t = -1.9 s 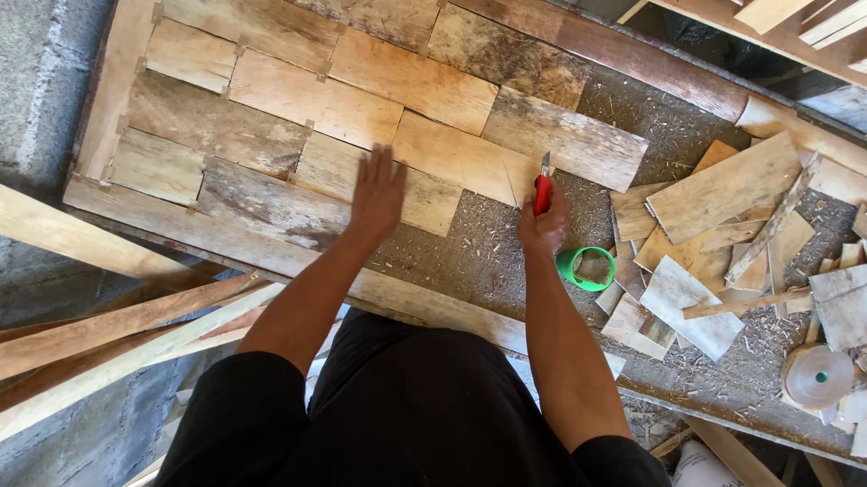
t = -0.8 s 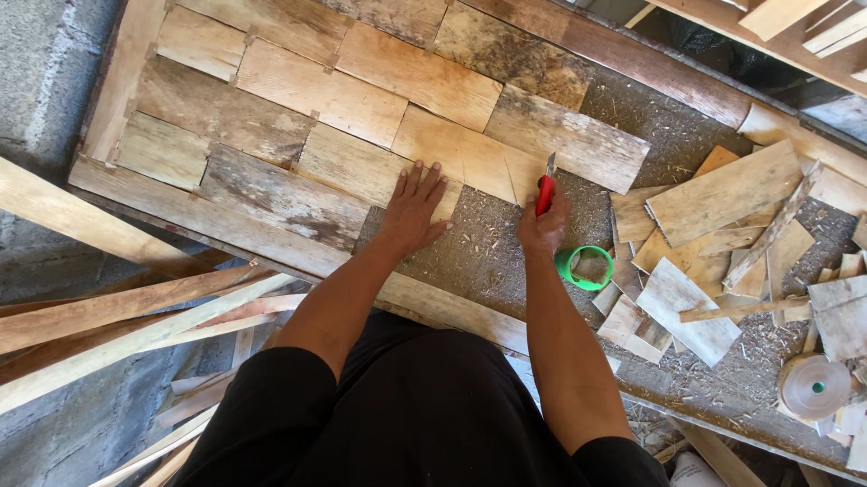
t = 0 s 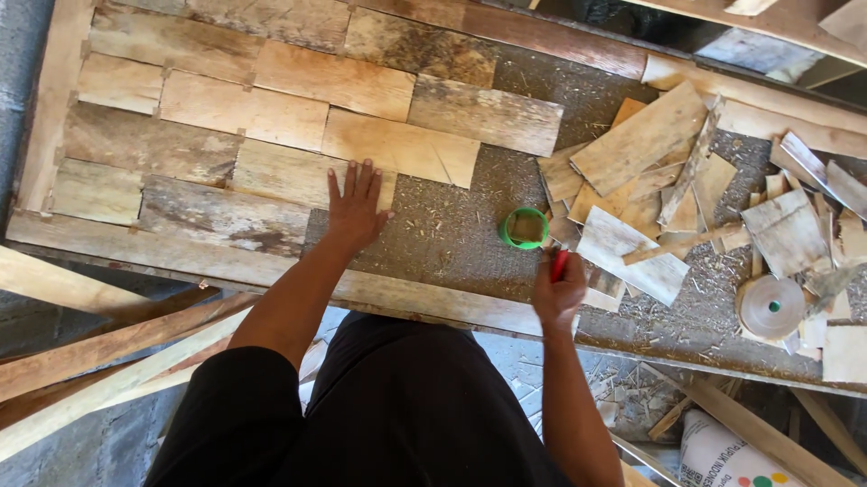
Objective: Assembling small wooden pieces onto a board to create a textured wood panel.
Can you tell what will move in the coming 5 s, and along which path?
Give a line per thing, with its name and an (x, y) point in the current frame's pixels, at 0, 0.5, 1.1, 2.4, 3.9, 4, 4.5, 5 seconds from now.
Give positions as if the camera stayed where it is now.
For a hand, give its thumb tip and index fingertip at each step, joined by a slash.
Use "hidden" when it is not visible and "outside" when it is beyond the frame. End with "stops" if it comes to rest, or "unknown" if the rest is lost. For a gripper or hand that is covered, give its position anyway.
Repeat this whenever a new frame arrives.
red utility knife: (559, 262) (619, 190) (584, 155) (514, 234) (465, 242) stops
tan veneer piece with a dark-stained end: (641, 138) (641, 138) (614, 130) (419, 208) (381, 239) stops
left hand: (391, 212)/(377, 169) (442, 264)/(418, 225) (454, 270)/(427, 235) (350, 284)/(320, 260) (338, 288)/(314, 259) (338, 289)/(314, 259) (336, 275)/(317, 254) (333, 273)/(320, 258)
right hand: (545, 254)/(549, 260) (606, 203)/(620, 191) (572, 171)/(609, 156) (497, 230)/(494, 237) (452, 255)/(465, 256) stops

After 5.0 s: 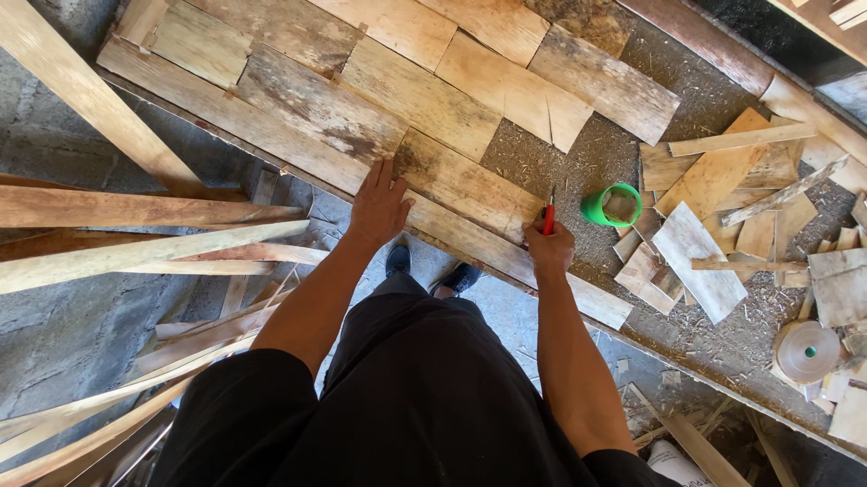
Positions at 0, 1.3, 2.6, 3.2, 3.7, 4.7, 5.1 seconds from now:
red utility knife: (549, 216) (559, 224) (704, 366) (757, 360) (731, 391) (718, 343) (731, 353)
green plastic cup: (615, 206) (615, 206) (622, 208) (754, 304) (821, 333) (783, 314) (783, 314)
tan veneer piece with a dark-stained end: (469, 185) (469, 189) (451, 190) stops
pale gray veneer piece: (699, 262) (699, 262) (699, 262) (699, 262) (699, 262) (721, 285) (721, 291)
left hand: (411, 202)/(403, 183) (441, 195)/(440, 152) (626, 232)/(641, 173) (741, 330)/(815, 281) (800, 347)/outside (674, 249)/(676, 241) (675, 254)/(672, 247)
right hand: (525, 224)/(533, 227) (540, 234)/(549, 234) (691, 355)/(694, 356) (743, 342)/(743, 339) (723, 377)/(725, 375) (707, 337)/(707, 340) (722, 341)/(723, 336)

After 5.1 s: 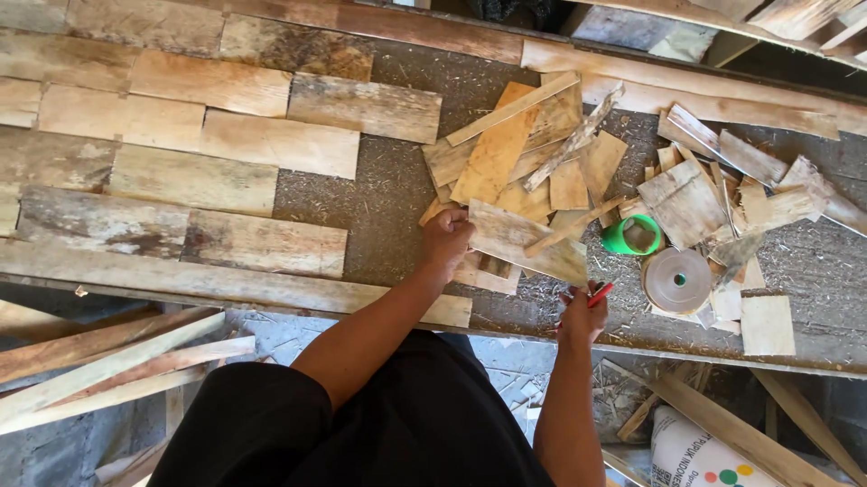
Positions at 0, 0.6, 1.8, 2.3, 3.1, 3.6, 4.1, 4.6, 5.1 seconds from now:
red utility knife: (597, 295) (528, 289) (420, 218) (424, 218) (428, 216) (424, 226) (451, 231) (410, 217) (402, 218)
pale gray veneer piece: (527, 243) (432, 244) (346, 205) (346, 201) (349, 201) (346, 204) (345, 202) (330, 203) (329, 204)
left hand: (474, 225)/(474, 219) (348, 234)/(355, 221) (265, 200)/(269, 196) (270, 199)/(263, 186) (272, 202)/(269, 190) (262, 198)/(265, 191) (266, 200)/(264, 191) (251, 201)/(258, 186) (260, 203)/(267, 198)
right hand: (583, 286)/(588, 281) (499, 282)/(507, 281) (408, 224)/(421, 227) (409, 225)/(422, 225) (415, 219)/(427, 225) (408, 238)/(426, 225) (440, 241)/(453, 230) (398, 225)/(413, 207) (393, 228)/(409, 209)

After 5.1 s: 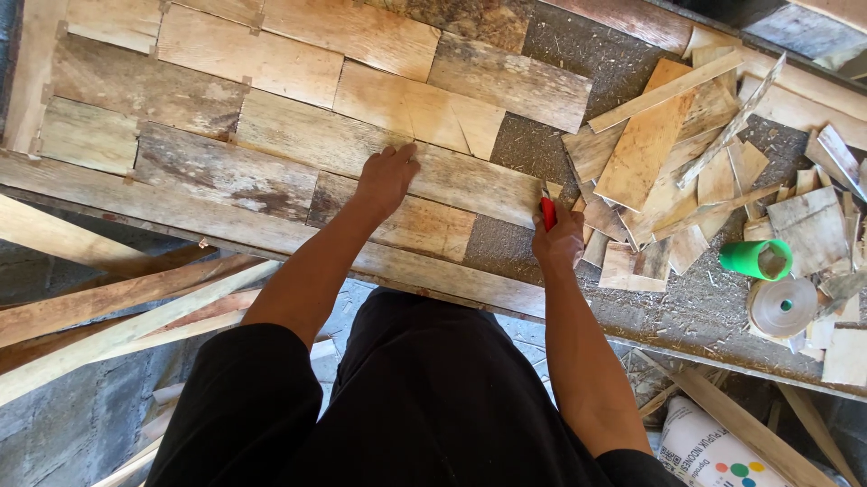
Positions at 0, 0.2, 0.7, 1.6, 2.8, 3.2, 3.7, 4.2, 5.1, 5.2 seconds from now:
red utility knife: (547, 210) (549, 210) (561, 227) (639, 287) (647, 213) (638, 213) (647, 212) (671, 253) (675, 239) (682, 244)
pale gray veneer piece: (474, 185) (477, 183) (493, 188) (469, 183) stops
yellowish veneer piece with gray streaks: (589, 150) (589, 150) (589, 150) (583, 141) (624, 166) (624, 166) (624, 161) (719, 173) (636, 193) (646, 208)
orange veneer piece: (646, 137) (646, 137) (646, 137) (646, 137) (646, 137) (646, 137) (646, 137) (704, 195) (737, 200) (737, 200)
long pale wood strip: (665, 91) (665, 91) (665, 91) (665, 91) (665, 91) (665, 91) (665, 91) (778, 162) (734, 169) (734, 169)
left hand: (406, 175)/(412, 170) (403, 177)/(415, 169) (418, 168)/(423, 163) (568, 167)/(548, 149) (527, 220)/(524, 209) (556, 217)/(552, 204) (585, 161)/(581, 142) (653, 173)/(657, 164) (539, 172)/(535, 161) (549, 180)/(546, 170)
right hand: (536, 219)/(555, 201) (537, 220)/(558, 201) (550, 232)/(568, 216) (629, 288)/(637, 278) (624, 227)/(666, 202) (616, 224)/(658, 202) (624, 214)/(656, 210) (656, 238)/(656, 242) (661, 231)/(663, 223) (662, 232)/(665, 229)

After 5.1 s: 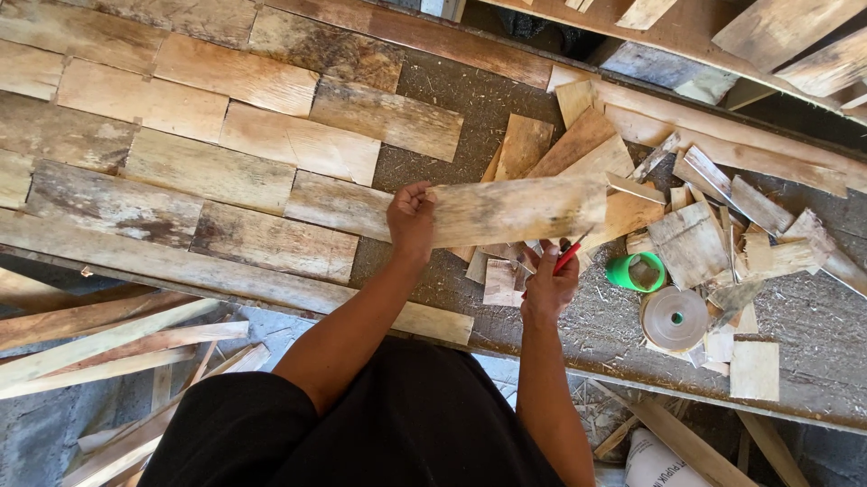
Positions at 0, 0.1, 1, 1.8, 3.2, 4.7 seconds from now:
red utility knife: (568, 254) (577, 259) (571, 236) (560, 199) (559, 123) (552, 144)
yellowish veneer piece with gray streaks: (519, 211) (532, 224) (528, 256) (469, 160) (477, 93) (475, 85)
left hand: (434, 195)/(429, 184) (446, 202)/(443, 193) (497, 199)/(496, 180) (395, 156)/(384, 152) (390, 121)/(397, 101) (391, 122)/(403, 99)
right hand: (551, 247)/(558, 239) (555, 248)/(563, 246) (553, 233)/(562, 231) (528, 194)/(546, 183) (537, 124)/(551, 117) (536, 164)/(571, 140)

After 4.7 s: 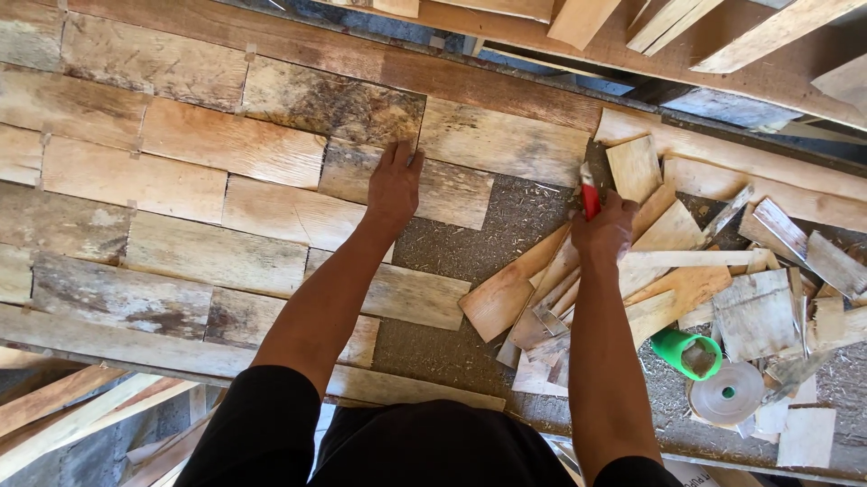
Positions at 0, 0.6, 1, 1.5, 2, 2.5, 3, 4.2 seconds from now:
red utility knife: (589, 195) (572, 177) (572, 175) (568, 178) (564, 178) (563, 180) (563, 180) (540, 324)
left hand: (407, 179)/(419, 151) (408, 172)/(418, 149) (411, 174)/(412, 153) (414, 171)/(411, 152) (410, 171)/(409, 151) (411, 171)/(407, 152) (406, 175)/(405, 153) (441, 315)/(443, 303)
right hand: (571, 216)/(613, 191) (560, 190)/(577, 170) (554, 192)/(575, 170) (552, 193)/(579, 170) (553, 191)/(577, 168) (553, 193)/(578, 167) (552, 195)/(576, 170) (528, 321)/(538, 312)

